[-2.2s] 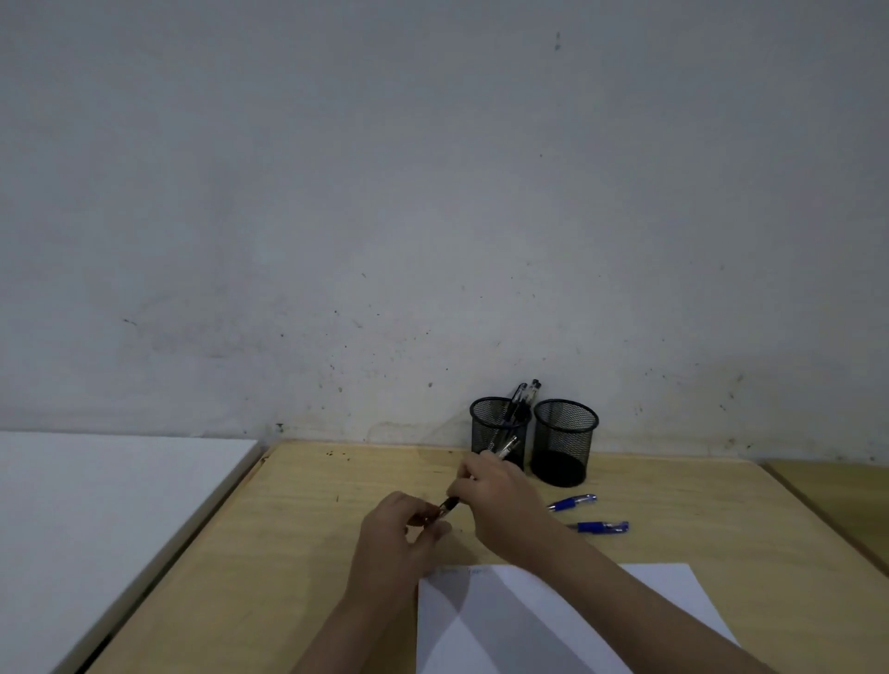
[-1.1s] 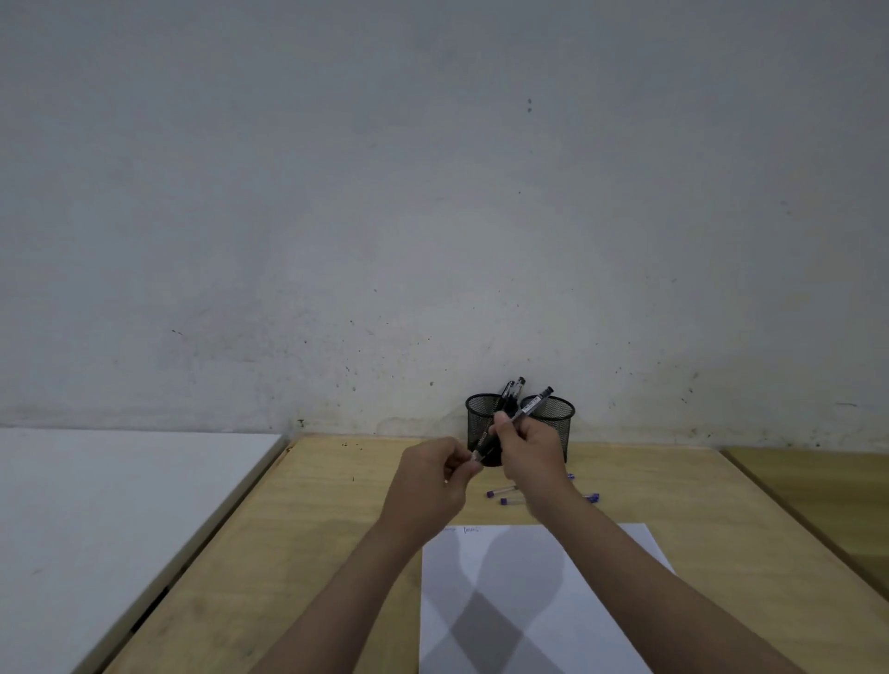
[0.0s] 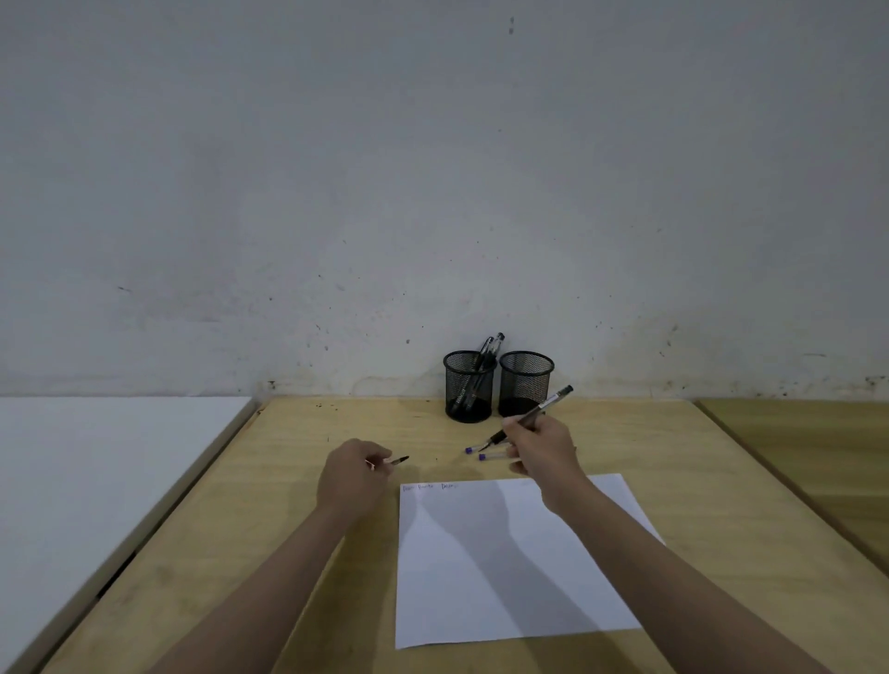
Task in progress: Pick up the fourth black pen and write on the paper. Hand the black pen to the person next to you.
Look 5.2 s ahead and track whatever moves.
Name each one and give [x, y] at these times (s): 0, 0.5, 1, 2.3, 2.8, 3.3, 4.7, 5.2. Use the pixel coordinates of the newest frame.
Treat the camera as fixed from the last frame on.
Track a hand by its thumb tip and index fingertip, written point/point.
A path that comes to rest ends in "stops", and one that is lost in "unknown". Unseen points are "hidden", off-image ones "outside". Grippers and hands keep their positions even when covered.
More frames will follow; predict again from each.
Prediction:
black gel pen: [526, 417] [505, 435] [517, 461] [513, 460] [516, 460] [519, 460] [517, 426] [530, 419]
black pen cap: [392, 463] [394, 472] [395, 464] [395, 464] [395, 464] [395, 464] [450, 448] [461, 446]
left hand: [386, 460]/[389, 452] [394, 471]/[387, 451] [428, 522]/[412, 485] [428, 521]/[416, 485] [430, 522]/[414, 488] [429, 523]/[415, 486] [444, 449]/[453, 439] [455, 447]/[465, 440]
right hand: [504, 417]/[503, 426] [484, 437]/[486, 447] [487, 461]/[492, 466] [486, 463]/[498, 468] [489, 465]/[503, 468] [491, 465]/[504, 468] [496, 421]/[495, 425] [506, 413]/[502, 417]

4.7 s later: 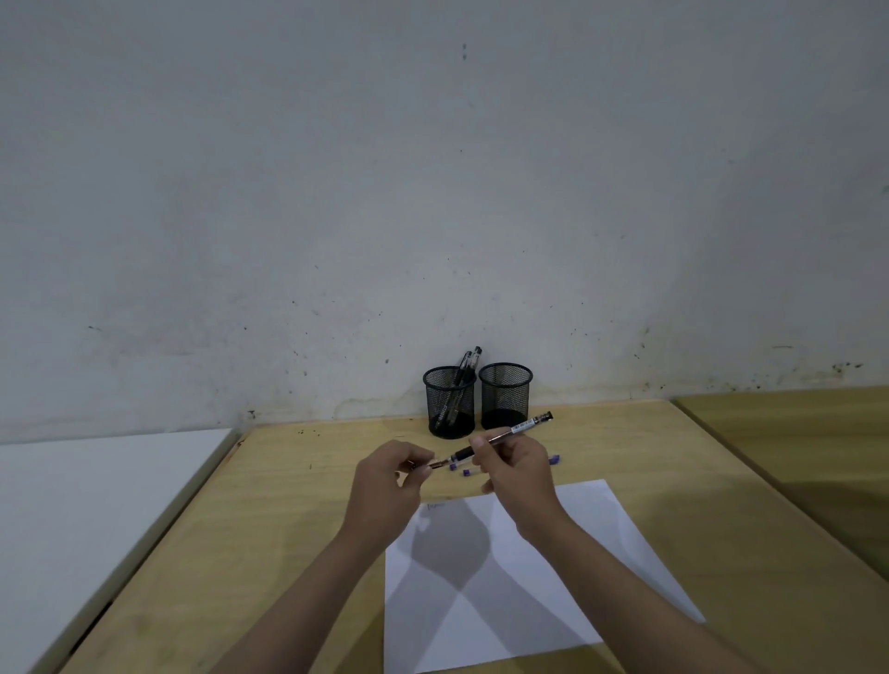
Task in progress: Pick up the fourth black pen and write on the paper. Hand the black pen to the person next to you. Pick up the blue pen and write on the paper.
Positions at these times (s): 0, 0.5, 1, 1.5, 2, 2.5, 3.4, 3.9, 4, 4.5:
black gel pen: [495, 441] [507, 432] [494, 432] [493, 430] [572, 464] outside hidden hidden hidden hidden
black pen cap: [431, 467] [441, 465] [440, 461] [446, 455] [533, 456] outside hidden hidden hidden hidden
left hand: [425, 469]/[433, 459] [435, 466]/[444, 458] [437, 464]/[450, 455] [442, 456]/[453, 451] [528, 462]/[537, 448] outside/[879, 573] outside [708, 560]/[701, 515] [626, 531]/[621, 492] [371, 521]/[362, 499]
right hand: [474, 437]/[473, 441] [483, 428]/[480, 432] [469, 431]/[468, 438] [477, 428]/[497, 459] [590, 476]/[580, 469] outside outside [747, 564]/[741, 524] [666, 544]/[659, 508] [489, 474]/[482, 450]

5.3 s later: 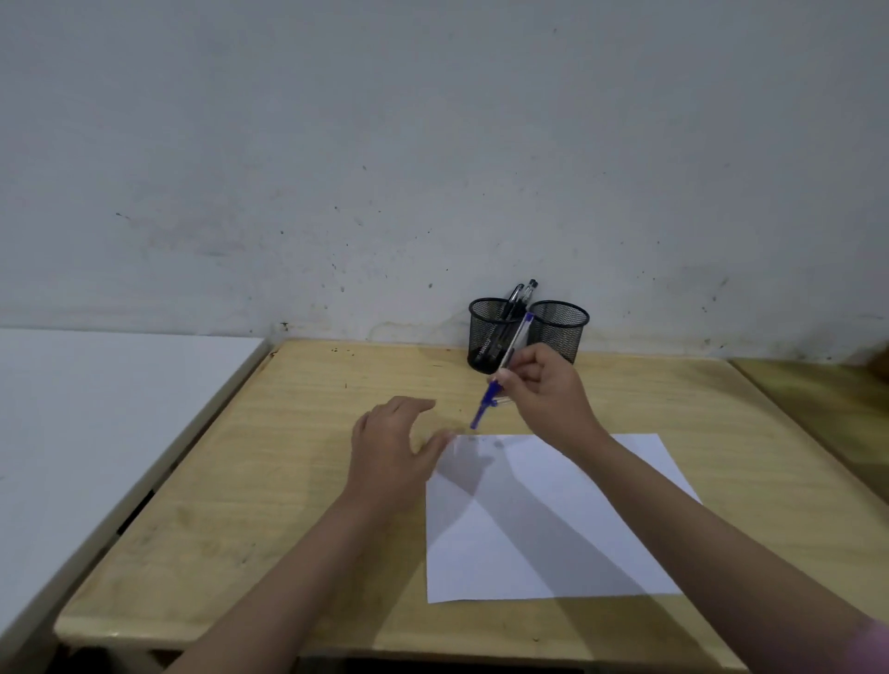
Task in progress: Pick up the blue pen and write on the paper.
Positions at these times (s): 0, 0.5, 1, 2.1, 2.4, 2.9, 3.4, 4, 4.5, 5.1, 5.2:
blue gel pen: [503, 368] [530, 368] [536, 371] [546, 417] [543, 413] [537, 416] [539, 416] [539, 416] [544, 414] [549, 408] [543, 399]
blue pen cap: [479, 413] [471, 394] [484, 399] hidden hidden [408, 426] [408, 426] [408, 426] [408, 426] [420, 425] [421, 423]
left hand: [454, 428]/[438, 403] [493, 395]/[490, 385] [496, 394]/[494, 410] [467, 444]/[457, 417] [489, 473]/[481, 435] [495, 481]/[480, 438] [493, 479]/[481, 438] [492, 480]/[481, 438] [492, 480]/[481, 438] [409, 429]/[413, 426] [412, 426]/[419, 421]
right hand: [500, 372]/[507, 370] [507, 368]/[505, 371] [507, 368]/[507, 385] [505, 413]/[526, 421] [499, 406]/[520, 417] [503, 421]/[521, 421] [507, 421]/[523, 421] [511, 420]/[529, 421] [516, 421]/[532, 421] [499, 397]/[524, 408] [496, 395]/[511, 402]

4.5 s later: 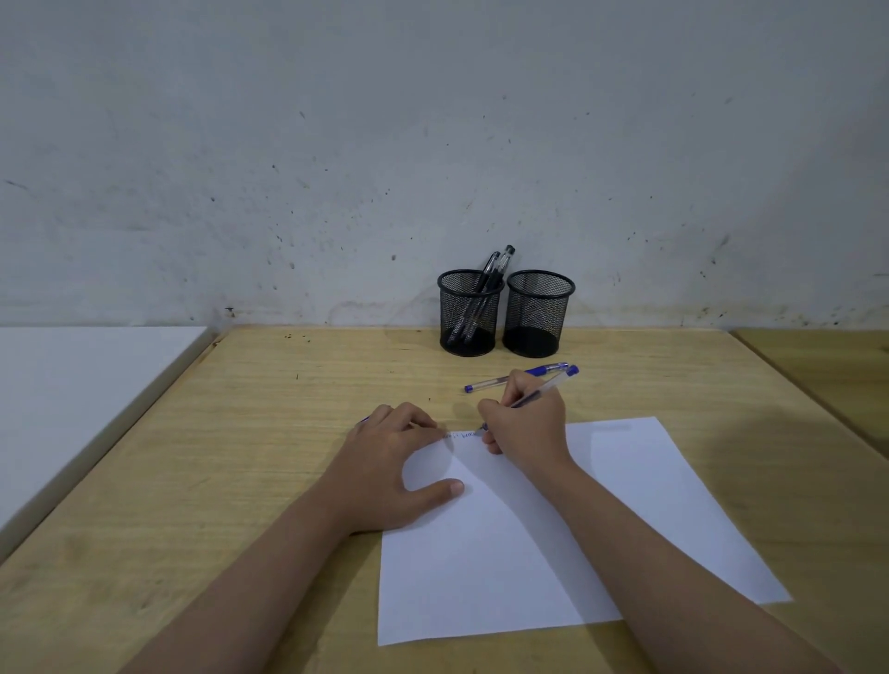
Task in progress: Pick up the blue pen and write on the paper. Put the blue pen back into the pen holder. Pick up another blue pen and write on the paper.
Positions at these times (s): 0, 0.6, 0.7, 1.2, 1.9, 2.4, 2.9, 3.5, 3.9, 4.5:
blue gel pen: [526, 399] [532, 392] [524, 382] [525, 352] [575, 287] [548, 259] [550, 297] [558, 268] [548, 297] [548, 297]
blue pen cap: [363, 421] [379, 419] [381, 417] [437, 368] [488, 314] [494, 312] [509, 287] [577, 229] [560, 264] [560, 264]
blue gel pen: [515, 377] [515, 377] [515, 377] [515, 377] [515, 377] [515, 377] [515, 377] [515, 377] [515, 377] [546, 354]
left hand: [463, 483]/[452, 430] [367, 425]/[373, 420] [371, 420]/[380, 414] [418, 378]/[431, 368] [466, 320]/[486, 312] [481, 327]/[492, 329] [517, 286]/[523, 281] [533, 283]/[523, 278] [529, 292]/[518, 276] [374, 413]/[369, 396]
right hand: [493, 409]/[511, 408] [471, 382]/[500, 394] [466, 380]/[485, 387] [486, 342]/[484, 359] [534, 273]/[530, 294] [510, 248]/[505, 296] [544, 302]/[535, 296] [562, 242]/[577, 213] [574, 281]/[577, 258] [535, 375]/[521, 372]

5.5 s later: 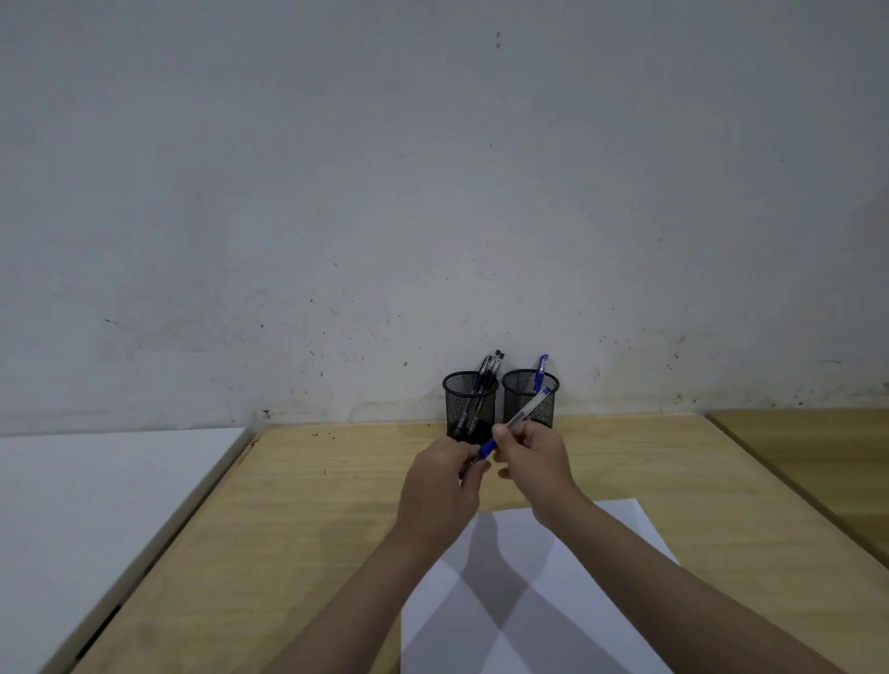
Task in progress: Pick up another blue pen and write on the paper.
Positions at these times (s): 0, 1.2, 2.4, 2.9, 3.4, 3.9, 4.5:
blue gel pen: [508, 428] [533, 456] [539, 487] [534, 487] [539, 486] [541, 486] [546, 484]
blue pen cap: [472, 461] [408, 501] stops
left hand: [482, 459]/[483, 455] [403, 494]/[393, 478] [428, 576]/[415, 522] stops
right hand: [496, 426]/[492, 443] [519, 452]/[522, 473] [507, 491]/[521, 497] [502, 498]/[517, 500] [507, 497]/[521, 498] [511, 497]/[525, 498] [517, 497]/[532, 498]

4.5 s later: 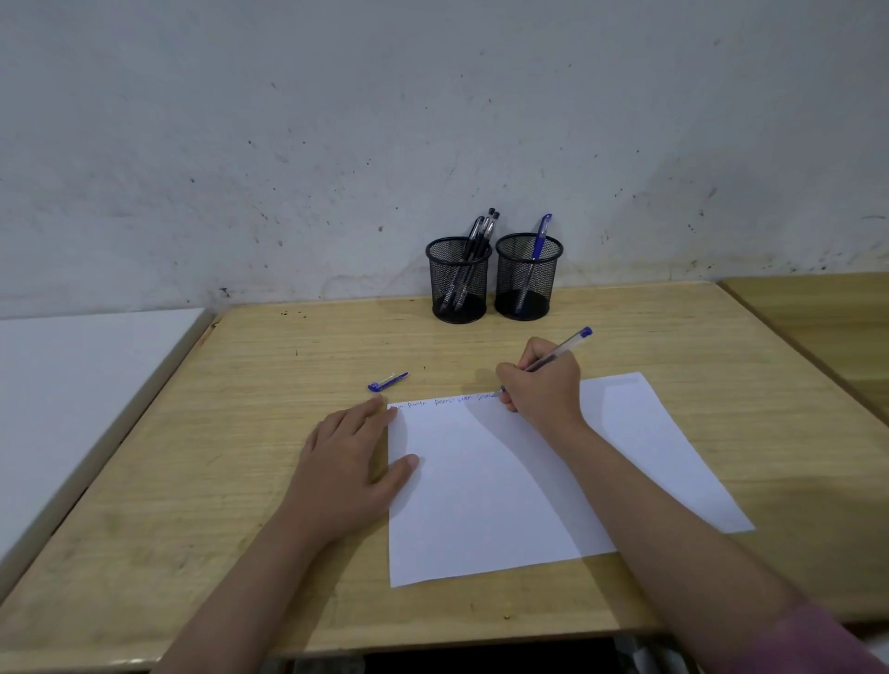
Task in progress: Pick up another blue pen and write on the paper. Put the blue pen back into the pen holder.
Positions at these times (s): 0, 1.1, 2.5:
blue gel pen: [545, 360] [514, 337] [486, 346]
blue pen cap: [388, 382] [411, 361] [437, 336]
left hand: [412, 456]/[398, 406] [409, 369]/[415, 359] [446, 335]/[450, 332]
right hand: [511, 374]/[529, 375] [490, 335]/[491, 339] [461, 354]/[461, 329]

